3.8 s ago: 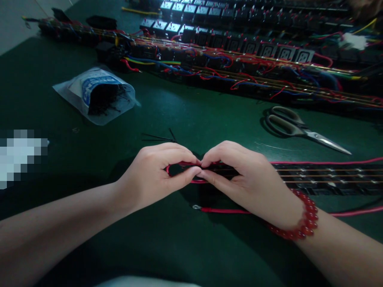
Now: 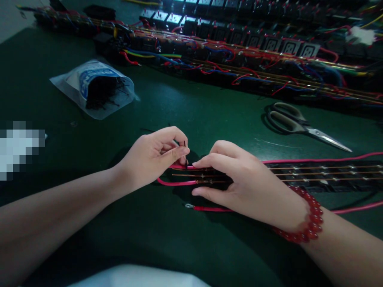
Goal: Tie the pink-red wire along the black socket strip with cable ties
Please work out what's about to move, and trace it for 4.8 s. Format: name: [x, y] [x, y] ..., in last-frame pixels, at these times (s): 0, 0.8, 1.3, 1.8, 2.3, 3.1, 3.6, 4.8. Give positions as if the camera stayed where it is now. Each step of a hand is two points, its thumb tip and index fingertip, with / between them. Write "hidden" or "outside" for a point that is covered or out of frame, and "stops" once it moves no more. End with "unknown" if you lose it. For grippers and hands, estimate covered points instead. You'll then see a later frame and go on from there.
pink-red wire with ring terminal: [312, 160] [311, 160] [310, 160] [309, 159] [310, 159] [318, 156] [320, 158] [325, 159]
black cable tie: [171, 130] [171, 130] [171, 130] [171, 130] [171, 130] [171, 130] [179, 145] [194, 152]
left hand: [187, 150]/[187, 152] [191, 156]/[187, 158] [188, 153]/[188, 154] [189, 153]/[186, 155] [186, 159]/[171, 172] [185, 157]/[172, 169] [179, 147]/[184, 147] [187, 155]/[190, 146]
right hand: [197, 188]/[195, 170] [197, 187]/[189, 166] [198, 187]/[188, 167] [198, 186]/[188, 167] [197, 187]/[192, 169] [197, 187]/[192, 172] [197, 186]/[191, 170] [206, 163]/[198, 161]

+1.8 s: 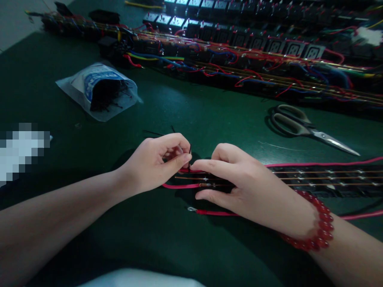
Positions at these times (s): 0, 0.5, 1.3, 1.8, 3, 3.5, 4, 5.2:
pink-red wire with ring terminal: [317, 164] [319, 165] [327, 161] [328, 163] [334, 165] stops
black cable tie: [174, 129] [174, 129] [174, 129] [182, 148] [198, 156] [201, 166] [201, 167] [211, 159]
left hand: [192, 156]/[189, 158] [189, 162]/[174, 175] [188, 159]/[175, 172] [181, 150]/[187, 149] [191, 158]/[193, 149] [198, 170]/[198, 166] [196, 167]/[199, 165] [192, 164]/[198, 163]
right hand: [201, 189]/[191, 171] [201, 191]/[195, 172] [200, 190]/[195, 175] [200, 189]/[195, 173] [210, 166]/[201, 165] [208, 171]/[197, 171] [206, 171]/[198, 173] [216, 157]/[216, 156]

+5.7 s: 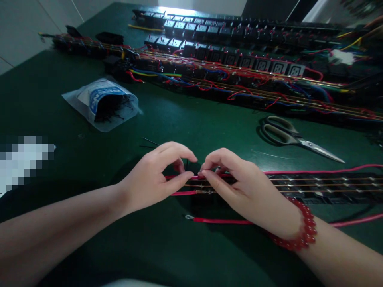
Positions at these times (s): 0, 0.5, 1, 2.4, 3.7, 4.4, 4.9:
black socket strip with copper rails: [290, 186] [290, 186] [290, 186] [290, 186] [302, 179] [300, 183] [288, 183]
pink-red wire with ring terminal: [306, 172] [305, 172] [305, 173] [308, 173] [306, 166] [303, 168] [297, 170]
black cable tie: [187, 165] [188, 167] [188, 169] [185, 166] [171, 153] hidden hidden
black cable tie: [203, 171] hidden hidden hidden [218, 159] [221, 155] [211, 157]
left hand: [186, 170]/[192, 162] [188, 169]/[188, 175] [191, 171]/[190, 172] [190, 167]/[188, 167] [183, 156]/[172, 174] [195, 190]/[191, 166] [188, 190]/[194, 167]
right hand: [206, 171]/[203, 172] [204, 172]/[204, 174] [209, 169]/[213, 172] [208, 172]/[212, 173] [215, 165]/[216, 168] [217, 154]/[224, 156] [217, 158]/[220, 164]

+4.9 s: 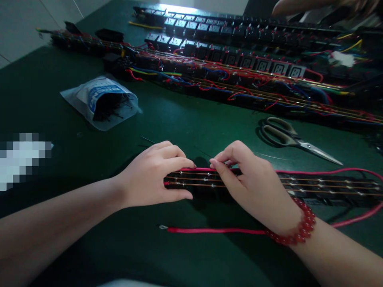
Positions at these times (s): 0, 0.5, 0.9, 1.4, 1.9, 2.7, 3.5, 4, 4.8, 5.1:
black socket strip with copper rails: [287, 185] [288, 187] [282, 190] stops
pink-red wire with ring terminal: [296, 172] [294, 173] [289, 177] [288, 179] stops
black cable tie: [210, 158] [206, 163] [199, 175] [207, 173] [213, 166] [213, 166] [201, 177] [196, 189] [196, 190] [199, 194]
left hand: [187, 191]/[193, 167] [185, 189]/[193, 170] [190, 197]/[194, 177] [189, 195]/[191, 174] [188, 194]/[189, 175] [191, 195]/[195, 179] [189, 195]/[185, 181] [190, 193]/[194, 175] [189, 192]/[198, 177] [189, 191]/[198, 177]
right hand: [216, 159]/[219, 165] [211, 164]/[217, 170] [205, 180]/[202, 183] [202, 175]/[200, 179] [206, 168]/[205, 174] [206, 169]/[207, 176] [203, 175]/[201, 179] [199, 189]/[201, 194] [200, 188]/[196, 192] [199, 198]/[196, 193]

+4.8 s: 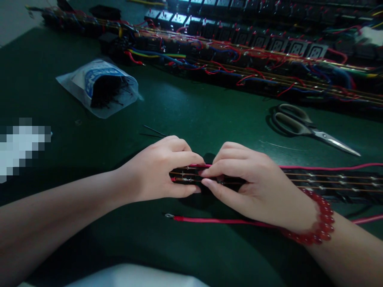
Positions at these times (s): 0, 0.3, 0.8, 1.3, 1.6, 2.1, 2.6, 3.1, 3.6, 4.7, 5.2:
black cable tie: [202, 179] [205, 184] [207, 187] [207, 187] [206, 187] [204, 188] [204, 170] [205, 164] [207, 161] [210, 163] [210, 164]
right hand: [206, 178]/[202, 181] [206, 188]/[202, 182] [204, 192]/[201, 182] [204, 190]/[201, 185] [204, 191]/[202, 185] [204, 191]/[202, 183] [208, 171]/[206, 179] [211, 164]/[207, 164] [213, 163]/[207, 167] [208, 166]/[211, 163] [208, 167]/[212, 165]

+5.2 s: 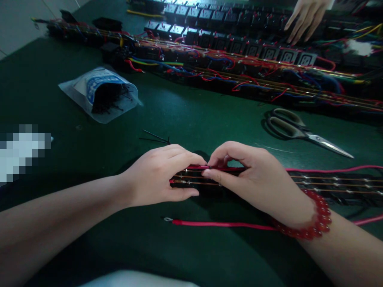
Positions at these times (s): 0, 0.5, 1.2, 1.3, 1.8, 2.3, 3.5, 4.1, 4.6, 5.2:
black cable tie: [208, 167] [208, 168] [208, 165] [208, 165] [207, 163] [207, 164] [204, 164] [204, 163] [201, 166] [196, 166]
left hand: [192, 185]/[202, 166] [193, 186]/[203, 165] [194, 186]/[205, 166] [194, 186]/[204, 167] [194, 186]/[204, 165] [194, 186]/[202, 165] [191, 182]/[198, 166] [190, 182]/[194, 169] [191, 182]/[191, 167] [191, 184]/[189, 169]
right hand: [206, 170]/[210, 168] [206, 169]/[209, 168] [209, 166]/[212, 170] [209, 166]/[212, 172] [208, 162]/[210, 168] [212, 158]/[214, 164] [211, 163]/[206, 170] [210, 159]/[208, 164] [206, 167]/[203, 169] [201, 166]/[198, 169]

